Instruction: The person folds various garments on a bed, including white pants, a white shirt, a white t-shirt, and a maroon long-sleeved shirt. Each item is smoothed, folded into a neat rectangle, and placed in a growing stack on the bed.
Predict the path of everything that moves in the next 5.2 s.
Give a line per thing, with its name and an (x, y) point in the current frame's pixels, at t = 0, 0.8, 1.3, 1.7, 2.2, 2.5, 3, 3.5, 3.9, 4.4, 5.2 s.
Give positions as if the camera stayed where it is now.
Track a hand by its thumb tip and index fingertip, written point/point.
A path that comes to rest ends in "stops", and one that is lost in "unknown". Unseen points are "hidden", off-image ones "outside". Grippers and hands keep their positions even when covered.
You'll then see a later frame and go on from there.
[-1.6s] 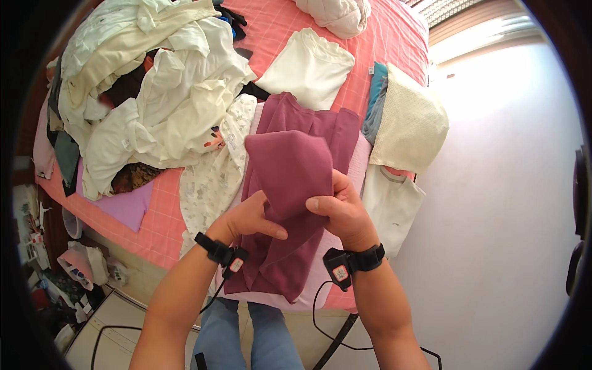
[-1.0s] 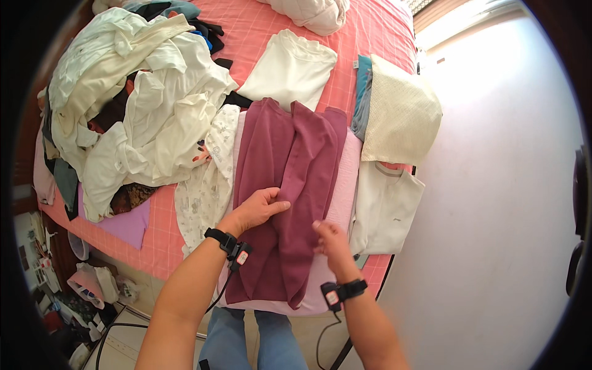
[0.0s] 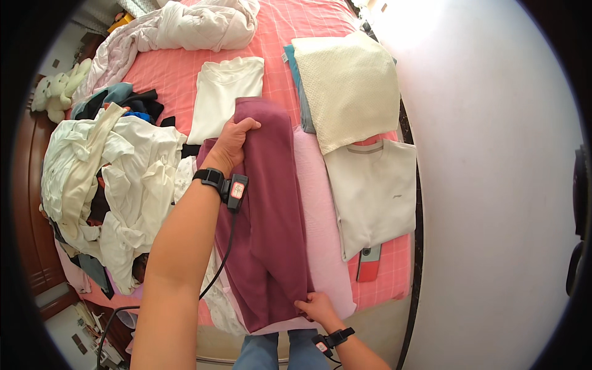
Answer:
maroon long-sleeved shirt: (264, 217) (264, 226) (269, 224) (269, 229) (288, 267) (271, 299) (267, 247) (268, 247) (268, 258) (404, 206) (383, 191)
left hand: (259, 122)/(259, 116) (265, 209)/(266, 204) (233, 268)/(217, 261) (246, 309)/(246, 313) (280, 354)/(282, 354) (247, 348)/(255, 342) (261, 266)/(248, 246) (246, 282)/(232, 272) (245, 286)/(239, 278) (381, 247)/(373, 230) (347, 248)/(341, 244)
right hand: (295, 302)/(302, 309) (299, 313)/(310, 314) (309, 306)/(328, 302) (311, 302)/(312, 303) (336, 346)/(334, 347) (347, 334)/(334, 333) (285, 262)/(287, 236) (303, 268)/(323, 248) (303, 278)/(304, 265) (442, 229)/(433, 208) (383, 229)/(380, 232)

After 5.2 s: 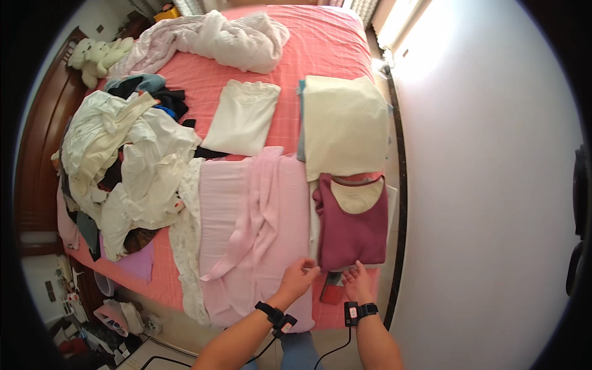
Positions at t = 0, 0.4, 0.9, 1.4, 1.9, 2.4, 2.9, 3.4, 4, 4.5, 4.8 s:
white t-shirt: (118, 215) (118, 215) (127, 220) (139, 239) (190, 285) (157, 354) outside hidden hidden (114, 243) (71, 173)
left hand: (318, 269)/(314, 264) (252, 274)/(252, 272) (129, 205)/(118, 197) (149, 274)/(142, 263) (180, 330)/(177, 321) outside unknown
right hand: (358, 262)/(355, 265) (298, 299)/(304, 284) (264, 301)/(275, 284) (208, 274)/(214, 261) (198, 272)/(199, 272) outside unknown

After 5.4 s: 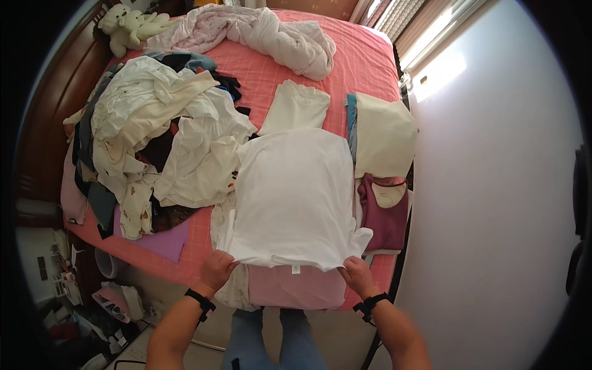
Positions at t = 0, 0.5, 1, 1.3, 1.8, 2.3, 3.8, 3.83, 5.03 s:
white t-shirt: (296, 202) (294, 215) (290, 215) (292, 215) (287, 211) (288, 210) (307, 210) stops
left hand: (237, 263)/(232, 261) (240, 292)/(241, 291) (232, 259)/(232, 266) (221, 265)/(225, 270) (243, 283)/(237, 278) (241, 150)/(244, 159) (267, 293)/(263, 279) (268, 293)/(263, 280) (292, 297)/(287, 295)
right hand: (339, 268)/(346, 268) (332, 296)/(337, 291) (279, 294)/(283, 284) (242, 289)/(243, 275) (225, 271)/(234, 264) (232, 283)/(235, 279) (301, 273)/(308, 269) (305, 274)/(309, 270) (319, 272)/(325, 266)

